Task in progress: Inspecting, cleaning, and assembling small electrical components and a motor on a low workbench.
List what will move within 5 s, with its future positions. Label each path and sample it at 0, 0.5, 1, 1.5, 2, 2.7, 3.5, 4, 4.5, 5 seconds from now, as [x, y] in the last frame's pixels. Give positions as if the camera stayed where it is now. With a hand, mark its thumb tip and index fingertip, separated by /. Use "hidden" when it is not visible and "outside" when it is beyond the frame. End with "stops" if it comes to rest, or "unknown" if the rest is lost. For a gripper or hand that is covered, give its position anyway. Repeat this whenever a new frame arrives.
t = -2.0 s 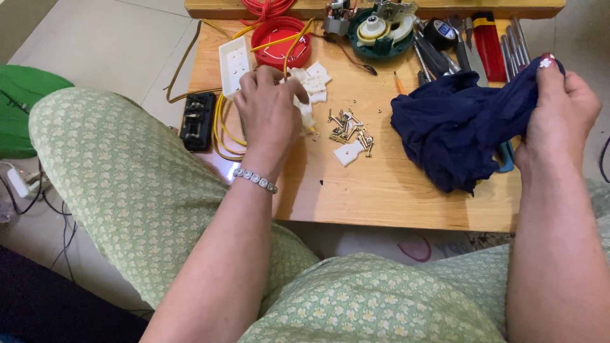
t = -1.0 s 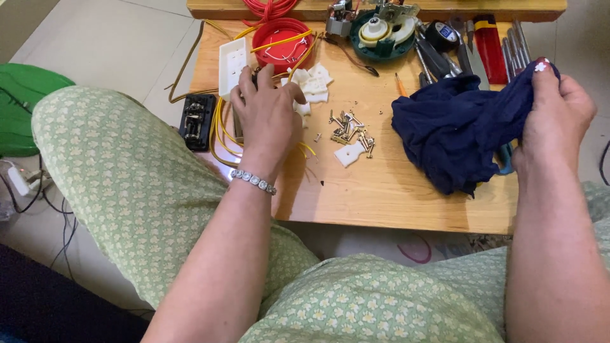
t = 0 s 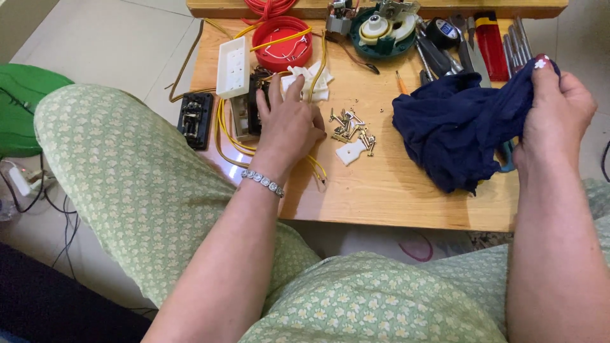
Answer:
navy blue cloth: [459, 127] [459, 126] [458, 126] [458, 126] [456, 127] [454, 129] [427, 134] [403, 143] [387, 158] [393, 154]
small white plastic piece: [350, 152] [350, 152] [350, 152] [350, 152] [350, 152] [358, 149] [360, 79] [360, 83] [392, 90] [373, 115]
pile of screws and brass pins: [351, 128] [351, 128] [351, 128] [365, 133] [347, 127] stops
left hand: [322, 137]/[320, 129] [318, 137]/[313, 128] [354, 115]/[346, 108] [369, 147]/[363, 137] [340, 113]/[342, 112] [365, 148]/[353, 135] [367, 96]/[362, 80] [362, 101]/[352, 48] [375, 111]/[371, 62] [374, 104]/[374, 102]
right hand: [546, 65]/[530, 70] [546, 65]/[530, 72] [541, 66]/[527, 73] [540, 68]/[526, 73] [536, 69]/[523, 74] [532, 70]/[519, 73] [462, 68]/[455, 71] [410, 86]/[411, 72] [376, 101]/[392, 82] [384, 98]/[392, 84]

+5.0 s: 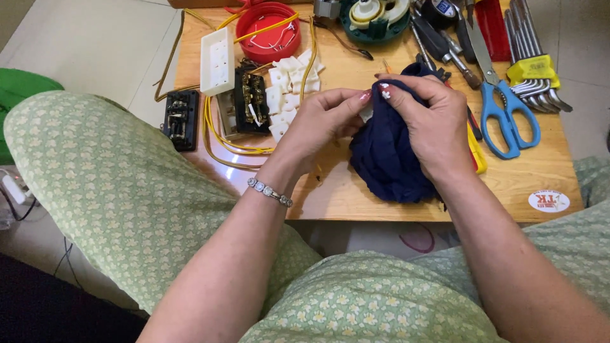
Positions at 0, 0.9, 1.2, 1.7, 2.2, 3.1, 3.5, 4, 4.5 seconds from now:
navy blue cloth: [389, 151] [371, 156] [370, 153] [373, 154] [372, 162] [373, 160] [384, 160] [385, 156] [379, 157]
small white plastic piece: [366, 111] [357, 93] [354, 87] [357, 83] [347, 102] [355, 105] [362, 100] [369, 95] [359, 104]
left hand: [367, 98]/[368, 96] [350, 80]/[348, 97] [351, 79]/[352, 87] [351, 80]/[353, 85] [349, 92]/[347, 95] [362, 95]/[362, 93] [373, 102]/[374, 88] [372, 106]/[372, 93] [369, 111]/[372, 90]
right hand: [377, 92]/[385, 76] [361, 89]/[353, 90] [364, 90]/[362, 79] [362, 88]/[359, 69] [370, 106]/[358, 99] [379, 94]/[372, 96] [379, 80]/[384, 80] [391, 75]/[395, 84] [385, 77]/[385, 67]

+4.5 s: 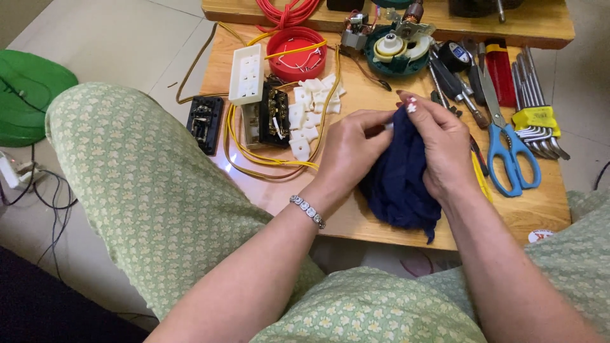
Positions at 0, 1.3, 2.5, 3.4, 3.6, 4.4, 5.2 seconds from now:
small white plastic piece: [389, 125] hidden hidden [388, 105] [391, 106] [399, 99] [399, 101]
left hand: [394, 132]/[400, 113] [408, 132]/[402, 127] [358, 95]/[391, 115] [379, 106]/[381, 116] [387, 105]/[386, 105] [383, 101]/[379, 98] [389, 105]/[393, 114]
right hand: [413, 102]/[413, 94] [406, 100]/[409, 103] [404, 112]/[409, 102] [400, 131]/[396, 96] [400, 128]/[398, 99] [402, 119]/[399, 119] [411, 129]/[405, 122]

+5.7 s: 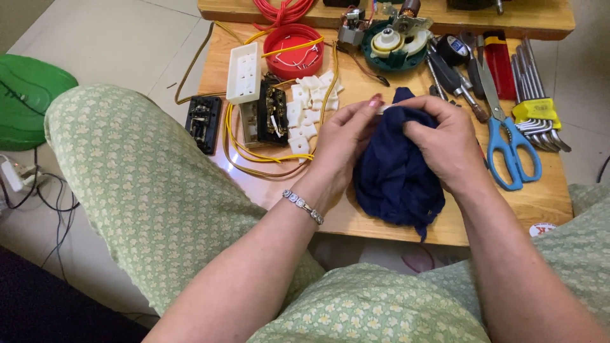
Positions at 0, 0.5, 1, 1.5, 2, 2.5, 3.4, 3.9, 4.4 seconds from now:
navy blue cloth: [396, 170] [403, 167] [402, 168] [394, 166] [417, 152] [409, 164] [496, 136] [538, 122] [476, 131]
small white plastic piece: [384, 109] [393, 105] [402, 101] [398, 95] [340, 59] hidden hidden hidden hidden
left hand: [375, 101]/[376, 105] [390, 100]/[390, 116] [398, 116]/[397, 99] [392, 104]/[389, 95] [341, 70]/[342, 63] [299, 97]/[299, 77] [345, 97]/[350, 83] [350, 131]/[360, 116] [340, 111]/[348, 109]
right hand: [403, 131]/[395, 107] [414, 109]/[412, 96] [418, 98]/[411, 94] [410, 119]/[405, 100] [449, 85]/[433, 90] [430, 147]/[436, 95] unknown

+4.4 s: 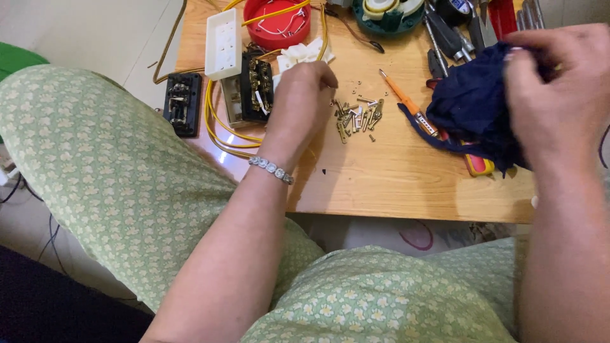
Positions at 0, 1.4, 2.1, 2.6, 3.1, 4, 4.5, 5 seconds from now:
navy blue cloth: [477, 107] [496, 109] stops
pile of screws and brass pins: [357, 117] [357, 117] [347, 122] [341, 121] stops
left hand: [328, 90]/[336, 87] [305, 98]/[297, 83] [316, 95]/[308, 74] [284, 66]/[273, 55] [275, 84]/[277, 78] [295, 100]/[275, 88] [294, 105]/[280, 89] [307, 112]/[282, 92]
right hand: [517, 59]/[514, 43] [322, 156]/[309, 146] [360, 129]/[352, 117] [353, 121]/[346, 111] [321, 93]/[324, 68] [339, 86]/[350, 75] [333, 89]/[343, 81] [329, 91]/[338, 73]

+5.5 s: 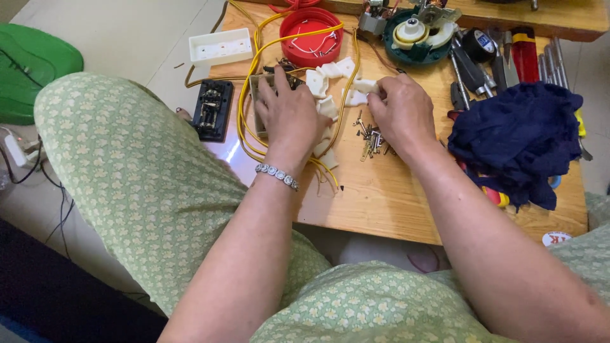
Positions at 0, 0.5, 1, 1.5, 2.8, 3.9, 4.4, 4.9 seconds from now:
white socket cover plate: [220, 48] [220, 48] [220, 48] [241, 45] [282, 65] [295, 83] [290, 70] [300, 62]
flat black fuse plate: [213, 110] [213, 110] [213, 110] [213, 110] [213, 110] [221, 87] [203, 73] [211, 74]
black socket block with brass contacts: [282, 101] [282, 101] [282, 101] [282, 101] [282, 101] [282, 101] [274, 98] [278, 82]
left hand: [330, 119]/[303, 96] [318, 83]/[302, 83] [322, 98]/[316, 82] [241, 51]/[233, 34] [250, 62]/[251, 48] [232, 104]/[216, 93] [196, 67]/[203, 72] [207, 70]/[209, 69]
right hand: [373, 96]/[379, 97] [364, 104]/[365, 92] [360, 103]/[357, 96] [324, 79]/[327, 79] [358, 86]/[358, 84] [314, 114]/[312, 98] [280, 134]/[269, 112] [282, 125]/[289, 117]

